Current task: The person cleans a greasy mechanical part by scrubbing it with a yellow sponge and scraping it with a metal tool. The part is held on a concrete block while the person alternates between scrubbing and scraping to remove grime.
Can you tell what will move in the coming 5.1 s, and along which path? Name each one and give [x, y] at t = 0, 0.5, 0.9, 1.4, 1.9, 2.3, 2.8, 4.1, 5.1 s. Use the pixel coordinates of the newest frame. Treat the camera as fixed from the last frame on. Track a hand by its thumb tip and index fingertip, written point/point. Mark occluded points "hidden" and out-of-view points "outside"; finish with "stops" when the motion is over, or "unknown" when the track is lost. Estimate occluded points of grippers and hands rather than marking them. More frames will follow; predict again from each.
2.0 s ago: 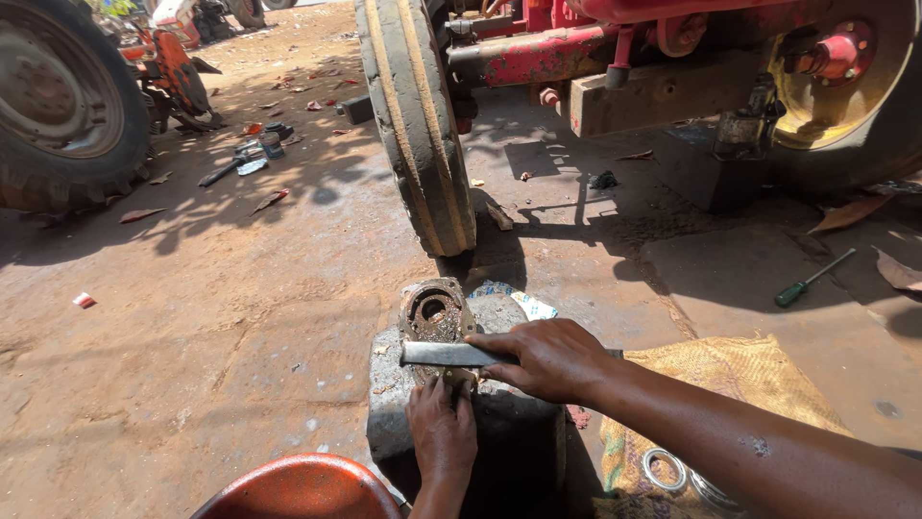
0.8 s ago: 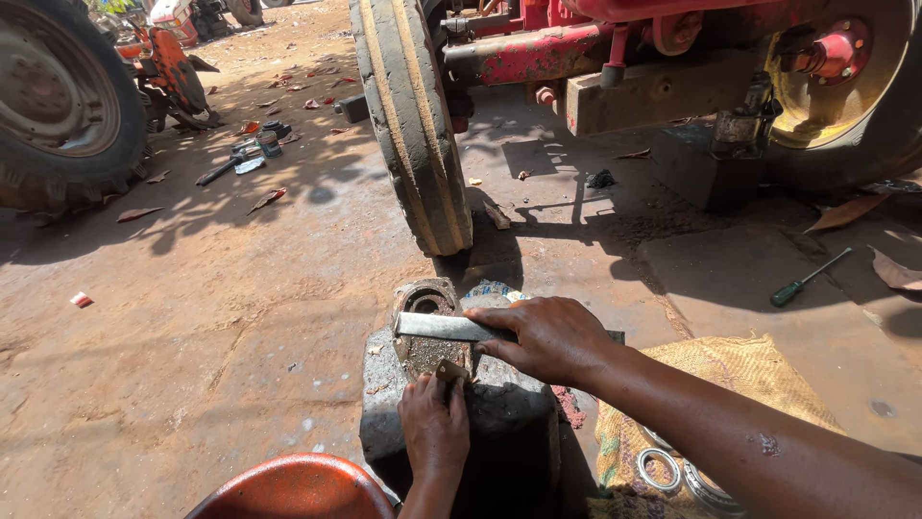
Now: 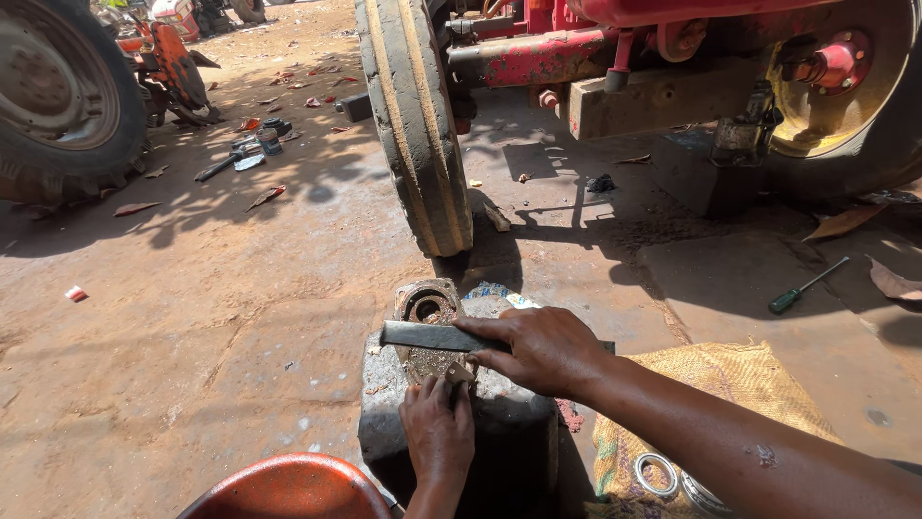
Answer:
greasy oval metal housing cover: [432, 343] [429, 333] [431, 332] [425, 324] [426, 324] [425, 327] [420, 322] [429, 330] [426, 337]
long flat metal scraper: [449, 339] [466, 327] [455, 335] [430, 345] [453, 341] [451, 362] [453, 358] hidden hidden
left hand: [460, 385]/[453, 381] [457, 379]/[450, 375] [456, 380]/[450, 375] [460, 384]/[452, 380] [454, 381]/[448, 376] [455, 378]/[451, 372] [454, 377]/[450, 374] [446, 341]/[437, 312] [423, 357]/[391, 278]
right hand: [473, 361]/[460, 326] [485, 348]/[477, 316] [473, 358]/[459, 322] [463, 372]/[445, 337] [474, 362]/[461, 329] [473, 376]/[458, 344] [475, 371]/[457, 336] [460, 296]/[454, 279] [464, 363]/[468, 352]

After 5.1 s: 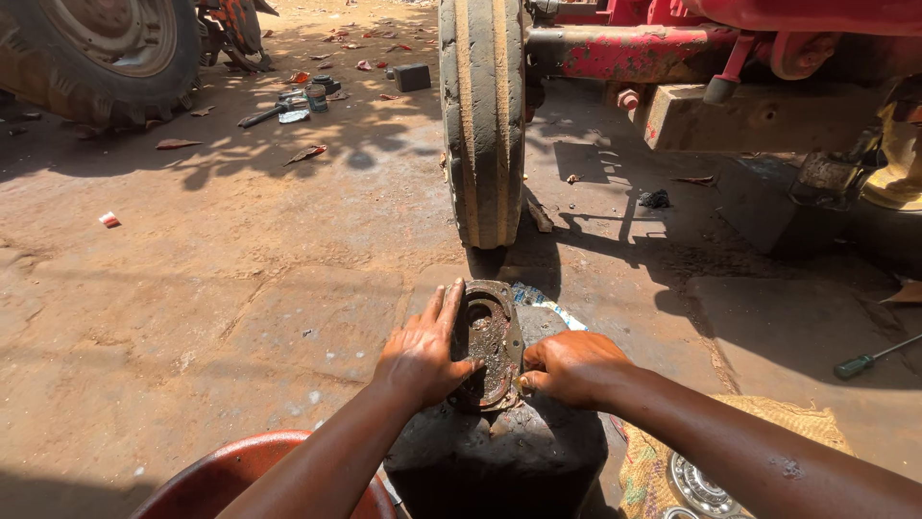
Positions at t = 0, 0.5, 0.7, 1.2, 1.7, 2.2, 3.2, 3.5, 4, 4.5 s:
small yellow sponge: hidden hidden hidden hidden hidden hidden [539, 344] [556, 346] [555, 336] [538, 323]
left hand: [479, 368]/[457, 274] [483, 372]/[453, 275] [485, 370]/[453, 273] [482, 368]/[452, 271] [483, 369]/[455, 271] [484, 372]/[456, 275] [510, 313]/[501, 269] [517, 290]/[487, 287] [469, 301]/[428, 308] [461, 304]/[437, 323]
right hand: [525, 384]/[527, 370] [523, 392]/[531, 387] [526, 388]/[530, 381] [527, 373]/[531, 359] [527, 383]/[533, 366] [522, 402]/[535, 399] [543, 354]/[547, 337] [556, 354]/[548, 328] [550, 343]/[548, 321] [542, 335]/[534, 307]

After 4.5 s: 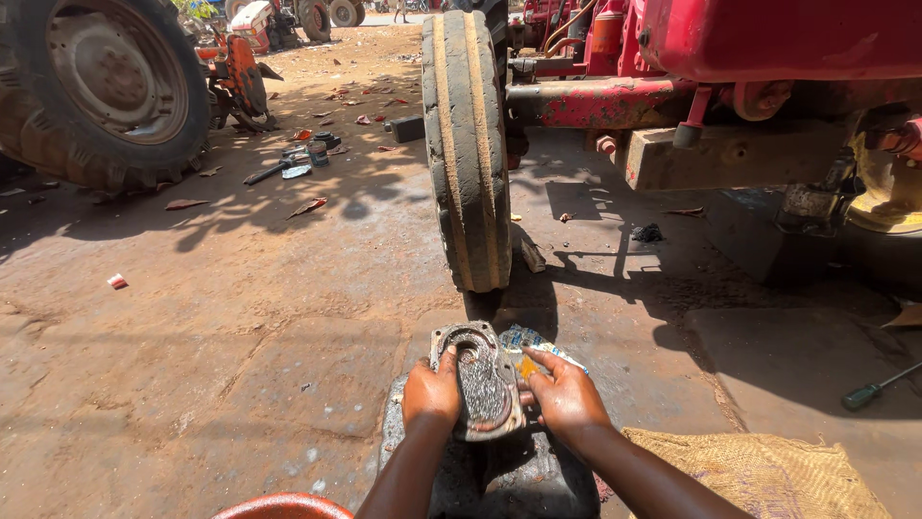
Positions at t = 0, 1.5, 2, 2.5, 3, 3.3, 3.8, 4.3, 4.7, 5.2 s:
greasy oval metal housing cover: [480, 381] [491, 427] [495, 428] [496, 432] [495, 437] [497, 430] [489, 432] [481, 419] [496, 435] [493, 428]
small yellow sponge: [529, 368] [527, 455] [537, 469] [538, 455] [530, 453] [535, 451] [523, 451] [509, 408] [531, 465] [537, 416]
left hand: [453, 351]/[431, 370] [506, 354]/[482, 351] [507, 353]/[484, 350] [514, 364]/[481, 356] [511, 367]/[479, 351] [511, 366]/[479, 352] [507, 365]/[477, 353] [493, 354]/[474, 352] stops
right hand: [532, 379]/[524, 351] [528, 472]/[533, 442] [541, 477]/[545, 444] [539, 466]/[544, 437] [529, 452]/[532, 422] [535, 464]/[538, 438] [531, 455]/[531, 431] [523, 422]/[526, 396] [527, 438]/[528, 409] [537, 417]/[537, 394]

